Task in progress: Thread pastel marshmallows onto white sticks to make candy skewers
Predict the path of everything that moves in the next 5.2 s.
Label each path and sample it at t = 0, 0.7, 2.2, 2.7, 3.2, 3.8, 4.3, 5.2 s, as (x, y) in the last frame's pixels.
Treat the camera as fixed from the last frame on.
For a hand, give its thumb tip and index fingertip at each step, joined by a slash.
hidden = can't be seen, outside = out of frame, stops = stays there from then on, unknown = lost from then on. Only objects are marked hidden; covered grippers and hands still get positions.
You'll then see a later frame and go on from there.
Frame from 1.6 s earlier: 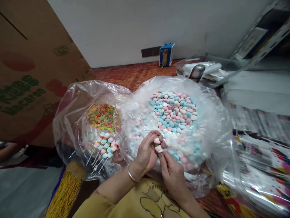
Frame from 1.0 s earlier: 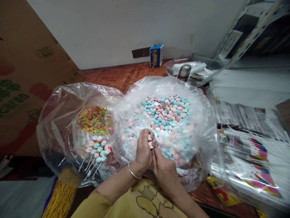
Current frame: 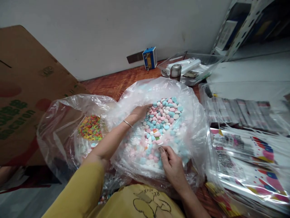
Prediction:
marshmallow candy skewer: (158, 137) (162, 136) (166, 135) stops
left hand: (148, 110)/(151, 106) (146, 108)/(150, 107) (153, 98)/(154, 100) (154, 97)/(154, 94) (170, 103)/(170, 102) (165, 104)/(166, 105) (166, 103)/(168, 104) (144, 126)/(146, 125)
right hand: (161, 150)/(159, 154) (164, 148)/(162, 153) (168, 147)/(165, 150) stops

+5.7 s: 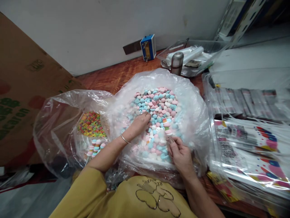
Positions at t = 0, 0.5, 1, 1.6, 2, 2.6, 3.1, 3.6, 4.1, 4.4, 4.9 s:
marshmallow candy skewer: (163, 132) (157, 137) (151, 142) (148, 144) (148, 146) (146, 145) (146, 147) (144, 147) (143, 152) (142, 153) (138, 155)
blue and white marshmallow: hidden (151, 118) (142, 128) (137, 131) (139, 135) (136, 133) (137, 135) (135, 135) (122, 146) (120, 147) (120, 148)
left hand: (148, 123)/(150, 121) (152, 120)/(151, 118) (146, 129)/(145, 125) (144, 133)/(142, 127) (147, 136)/(145, 130) (142, 130)/(143, 125) (143, 128)/(146, 129) (142, 130)/(145, 126) (137, 138)/(143, 128) (138, 140)/(143, 130) (139, 141)/(145, 132)

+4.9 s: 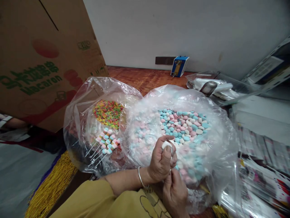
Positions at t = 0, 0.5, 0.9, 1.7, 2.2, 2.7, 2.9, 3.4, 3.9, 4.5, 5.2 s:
marshmallow candy skewer: (169, 159) (166, 154) (165, 164) (158, 153) (149, 158) (145, 159) (144, 159) (99, 137) (98, 133) stops
blue and white marshmallow: (167, 146) (164, 138) (164, 149) (156, 135) (151, 139) (150, 142) (148, 142) (123, 134) (103, 127) stops
left hand: (169, 146)/(173, 139) (154, 139)/(163, 129) (161, 153)/(169, 147) (155, 144)/(163, 137) (149, 147)/(154, 139) (143, 142)/(148, 143) (140, 143)/(146, 143) (101, 126)/(102, 129) (150, 160)/(153, 156) (161, 186)/(157, 184) (163, 172)/(167, 173)
right hand: (168, 173)/(164, 175) (168, 167)/(163, 172) (166, 172)/(162, 176) (157, 171)/(154, 167) (151, 173)/(149, 175) (147, 174)/(145, 177) (145, 174)/(142, 173) (187, 181)/(185, 177) (182, 181)/(180, 183) (171, 176)/(171, 182) (171, 178)/(167, 178)

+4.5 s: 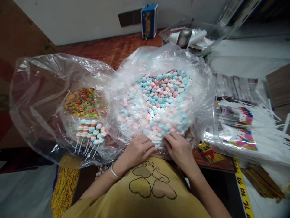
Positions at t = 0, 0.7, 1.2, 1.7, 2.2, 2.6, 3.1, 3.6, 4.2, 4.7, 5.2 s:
white stick: hidden (157, 137) (157, 136) (172, 129) (173, 128) (173, 128) (173, 128) (170, 128) (170, 127) (162, 117) (161, 117)
left hand: (156, 149)/(153, 148) (154, 138)/(157, 137) (152, 132)/(156, 129) (150, 105)/(151, 108) (144, 103)/(146, 102) (146, 98)/(146, 98) (147, 95)/(148, 95) (144, 103)/(145, 104) (145, 101)/(147, 101) (157, 104)/(152, 102) (157, 107)/(151, 105)
right hand: (163, 138)/(164, 142) (162, 140)/(159, 141) (162, 139)/(159, 137) (173, 131)/(170, 130) (175, 130)/(171, 129) (175, 130)/(171, 129) (175, 129)/(171, 128) (172, 129)/(168, 130) (172, 129)/(168, 126) (164, 125)/(159, 115) (164, 125)/(158, 117)

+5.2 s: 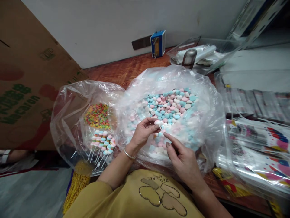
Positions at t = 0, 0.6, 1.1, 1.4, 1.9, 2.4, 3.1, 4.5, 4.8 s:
white stick: (165, 136) (169, 146) (165, 139) (158, 150) (155, 150) (155, 153) (156, 154) (153, 147) (153, 147)
pink and white marshmallow: (159, 123) (161, 126) (161, 131) (152, 131) (148, 133) (148, 135) (149, 136) (149, 140) (149, 140)
left hand: (160, 126)/(156, 122) (164, 128)/(161, 125) (164, 134)/(164, 130) (122, 131)/(124, 124) (98, 122)/(103, 120) (99, 120)/(101, 118) (100, 117)/(103, 116) (142, 134)/(141, 132) (145, 135)/(144, 135)
right hand: (168, 144)/(162, 134) (168, 142)/(163, 133) (162, 139)/(163, 135) (151, 136)/(155, 136) (148, 139)/(153, 138) (147, 141)/(151, 140) (148, 142)/(152, 141) (152, 148)/(152, 147) (151, 147)/(152, 147)

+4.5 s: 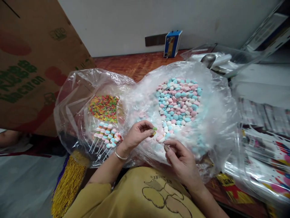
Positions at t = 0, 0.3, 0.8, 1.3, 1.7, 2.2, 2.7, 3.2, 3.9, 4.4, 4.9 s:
white stick: (165, 146) (165, 146) (168, 147) (167, 145) (171, 147) (181, 143) (184, 140) (183, 140) (182, 139) (183, 140) (180, 140)
pink and white marshmallow: (161, 139) (162, 138) (164, 141) (164, 138) (168, 140) (179, 137) (182, 135) (181, 135) (181, 135) (182, 134) (178, 134)
yellow-green gummy candy: (155, 130) (157, 131) (157, 127) (162, 133) (166, 133) (178, 132) (181, 130) (180, 130) (180, 130) (181, 129) (177, 129)
left hand: (155, 131)/(153, 129) (158, 132)/(156, 132) (158, 128)/(156, 123) (163, 133)/(161, 126) (168, 132)/(167, 131) (180, 131)/(178, 132) (162, 105)/(161, 105) (162, 112)/(163, 112) (162, 111)/(162, 112) (165, 114)/(166, 113) (177, 123)/(171, 118)
right hand: (165, 147)/(163, 146) (165, 146)/(163, 146) (169, 147)/(166, 146) (168, 146)/(165, 145) (171, 150)/(168, 149) (180, 142)/(177, 145) (184, 141)/(181, 144) (184, 140)/(179, 145) (184, 140)/(179, 144) (184, 140)/(179, 144) (181, 140)/(177, 145)

